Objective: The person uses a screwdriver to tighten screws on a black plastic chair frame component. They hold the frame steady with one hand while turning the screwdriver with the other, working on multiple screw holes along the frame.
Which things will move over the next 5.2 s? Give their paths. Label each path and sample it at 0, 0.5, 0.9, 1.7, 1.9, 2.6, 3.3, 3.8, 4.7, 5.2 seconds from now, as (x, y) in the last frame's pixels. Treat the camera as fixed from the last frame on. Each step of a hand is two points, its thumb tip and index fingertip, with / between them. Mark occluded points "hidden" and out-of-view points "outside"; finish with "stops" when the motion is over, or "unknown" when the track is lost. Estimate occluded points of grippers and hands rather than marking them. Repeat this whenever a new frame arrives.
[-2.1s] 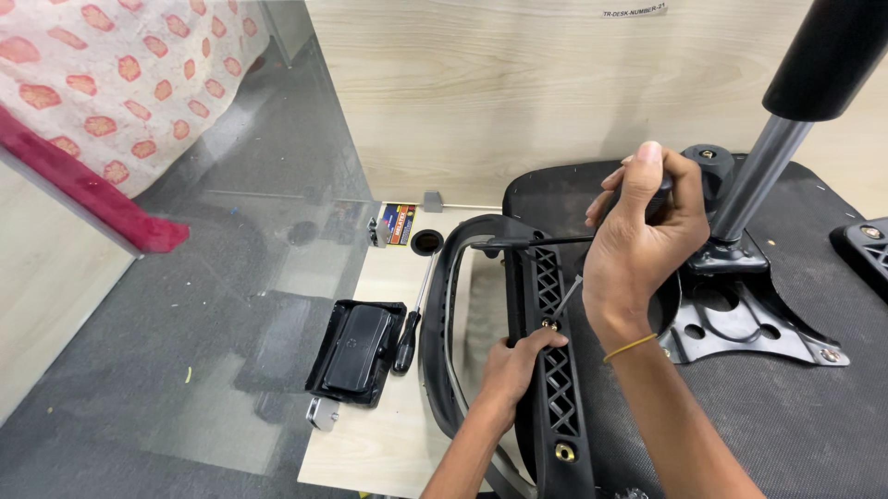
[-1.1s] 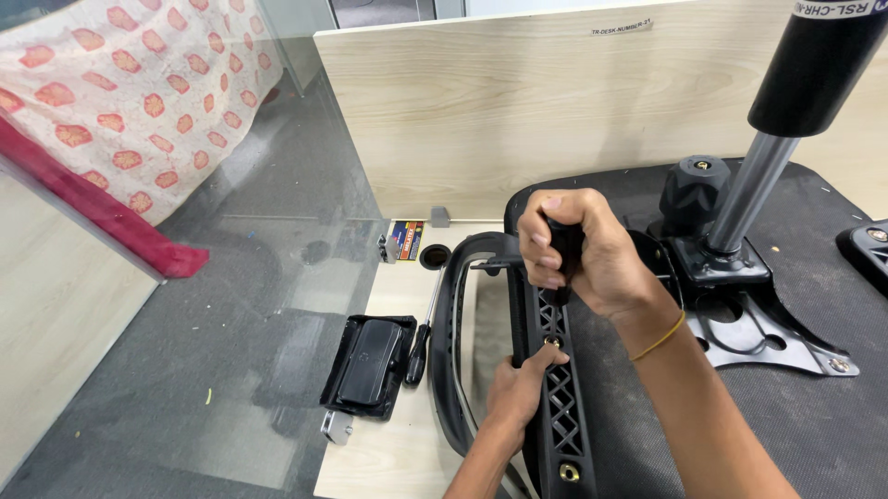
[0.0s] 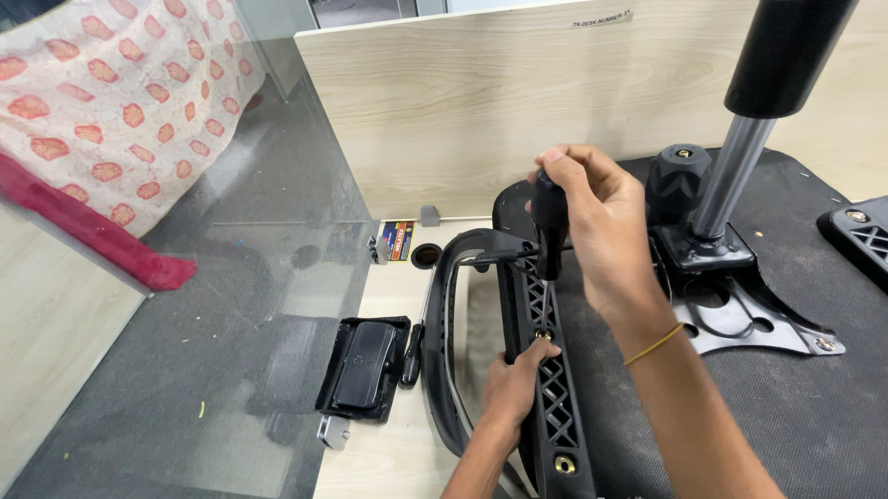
screwdriver with thick black handle: (549, 243) (566, 253) (566, 240) (561, 236) (565, 236) (565, 225) (581, 198) (556, 197) (579, 220) (562, 212)
left hand: (551, 351)/(534, 365) (554, 350)/(539, 371) (552, 351)/(525, 364) (548, 352)/(528, 366) (549, 356)/(527, 364) (496, 324)/(550, 364) unknown
right hand: (558, 149)/(537, 165) (585, 122)/(589, 206) (589, 126)/(564, 167) (578, 137)/(550, 180) (582, 140)/(554, 180) (574, 149)/(555, 174) (557, 153)/(548, 193) (524, 156)/(522, 195) (596, 135)/(584, 151) (575, 156)/(550, 194)

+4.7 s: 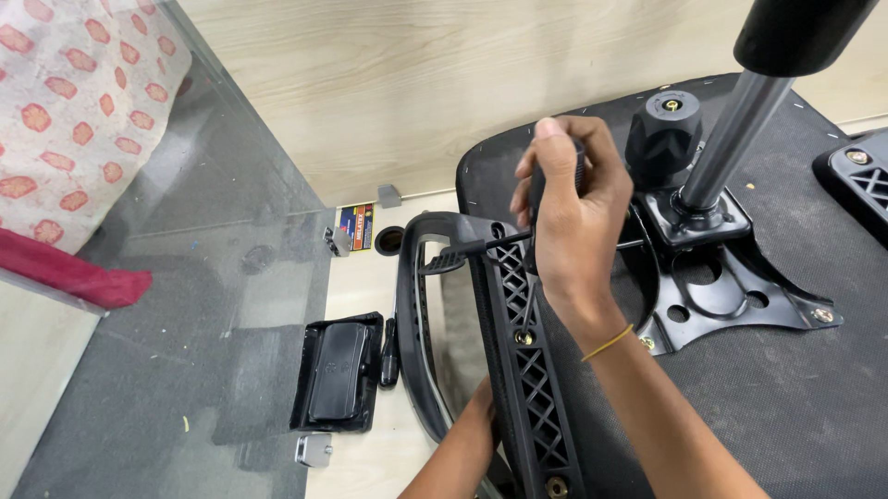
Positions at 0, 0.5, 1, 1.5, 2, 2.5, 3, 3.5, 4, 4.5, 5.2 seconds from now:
screwdriver with thick black handle: (537, 233) (516, 224) (510, 257) (531, 254) (509, 237) (508, 247) (533, 241) (540, 244) (533, 244) (530, 241) (510, 229)
right hand: (549, 125)/(537, 144) (525, 153)/(501, 201) (507, 187)/(477, 203) (510, 179)/(532, 237) (529, 126)/(474, 173) (473, 158)/(497, 220) (568, 126)/(514, 160) (555, 135)/(533, 175) (542, 143)/(519, 174) (533, 146)/(512, 178) (494, 167)/(478, 197)

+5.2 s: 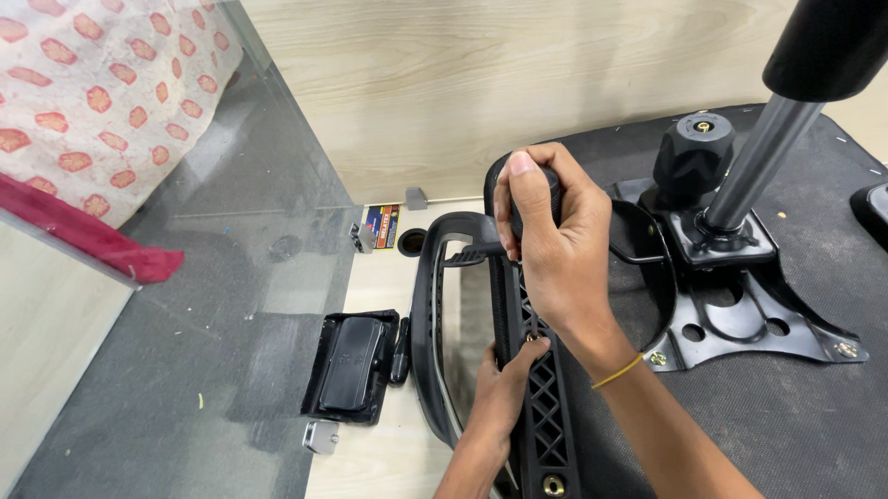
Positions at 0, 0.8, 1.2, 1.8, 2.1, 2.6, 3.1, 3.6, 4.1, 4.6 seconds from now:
screwdriver with thick black handle: (530, 219) (553, 244) (550, 241) (531, 238) (545, 219) (502, 246) (560, 229) (572, 228) (544, 237) (524, 242)
right hand: (518, 158)/(501, 187) (561, 126)/(549, 154) (576, 122)/(546, 179) (524, 141)/(499, 170) (568, 138)/(533, 188) (486, 166)/(472, 227) (586, 122)/(551, 143) (619, 118)/(568, 150) (573, 126)/(518, 156) (535, 146)/(486, 190)

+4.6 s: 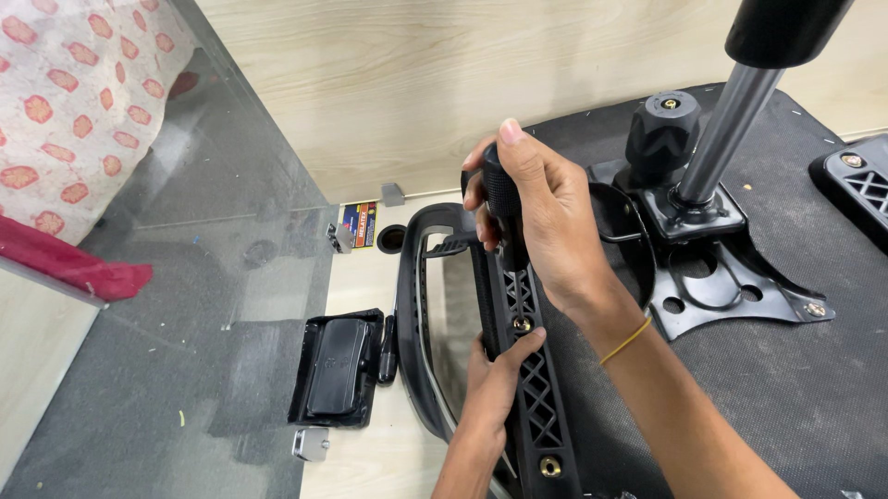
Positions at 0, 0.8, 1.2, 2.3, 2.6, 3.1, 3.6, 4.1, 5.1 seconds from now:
screwdriver with thick black handle: (509, 226) (492, 229) (505, 208) (521, 219) (537, 217) (534, 223) (538, 232) (530, 213) (525, 211)
left hand: (541, 333)/(510, 332) (539, 335)/(498, 334) (539, 336)/(505, 334) (537, 334)/(498, 338) (539, 337)/(511, 341) (531, 339)/(517, 340) (531, 338)/(524, 348) (528, 337)/(524, 343) (536, 337)/(520, 341)
right hand: (514, 128)/(468, 176) (487, 136)/(439, 168) (533, 112)/(478, 152) (515, 120)/(486, 129) (549, 113)/(522, 132) (544, 116)/(528, 166) (520, 148)/(538, 204) (540, 106)/(512, 127) (531, 109)/(492, 134)

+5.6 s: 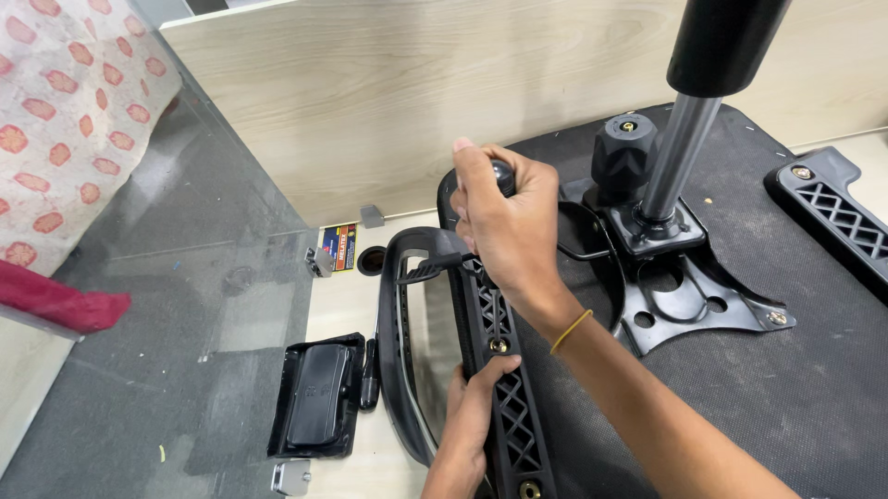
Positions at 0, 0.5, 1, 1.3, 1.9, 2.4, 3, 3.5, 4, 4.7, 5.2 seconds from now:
screwdriver with thick black handle: (497, 201) (513, 241) (522, 242) (525, 246) (513, 247) (506, 250) (505, 251) (485, 249) (493, 212) (484, 214) (474, 256)
left hand: (510, 362)/(488, 366) (513, 363)/(493, 363) (517, 359)/(499, 360) (514, 360)/(497, 362) (515, 361)/(492, 359) (517, 372)/(469, 349) (496, 360)/(466, 336) (506, 331)/(491, 322) (499, 343)/(482, 319) (522, 363)/(484, 342) (520, 360)/(479, 349)
right hand: (461, 146)/(468, 201) (498, 140)/(503, 190) (504, 146)/(512, 200) (514, 146)/(521, 197) (507, 140)/(508, 190) (493, 145)/(491, 187) (494, 152)/(496, 196) (462, 164)/(451, 171) (460, 157)/(458, 209) (455, 149)/(445, 192) (444, 162)/(455, 208)

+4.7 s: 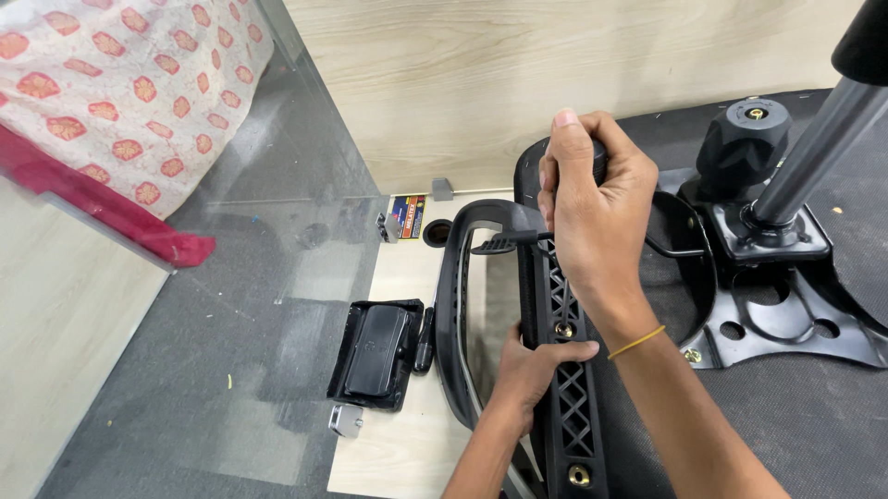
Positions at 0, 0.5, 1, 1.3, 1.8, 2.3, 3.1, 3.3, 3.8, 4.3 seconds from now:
screwdriver with thick black handle: (586, 187) (567, 231) (574, 214) (590, 223) (612, 219) (557, 187) (625, 224) (620, 227) (634, 208) (431, 268)
left hand: (592, 351)/(550, 325) (590, 347)/(543, 331) (583, 343)/(538, 327) (583, 344)/(544, 334) (580, 339)/(534, 332) (580, 340)/(542, 332) (581, 339)/(530, 330) (586, 339)/(537, 328) (523, 329)/(507, 322) (443, 345)/(430, 329)
right hand: (566, 115)/(547, 160) (550, 129)/(554, 178) (581, 148)/(561, 149) (633, 117)/(595, 154) (655, 129)/(618, 142) (550, 121)/(523, 163) (651, 114)/(638, 160) (648, 108)/(623, 157) (648, 119)/(654, 111) (415, 294)/(414, 256)

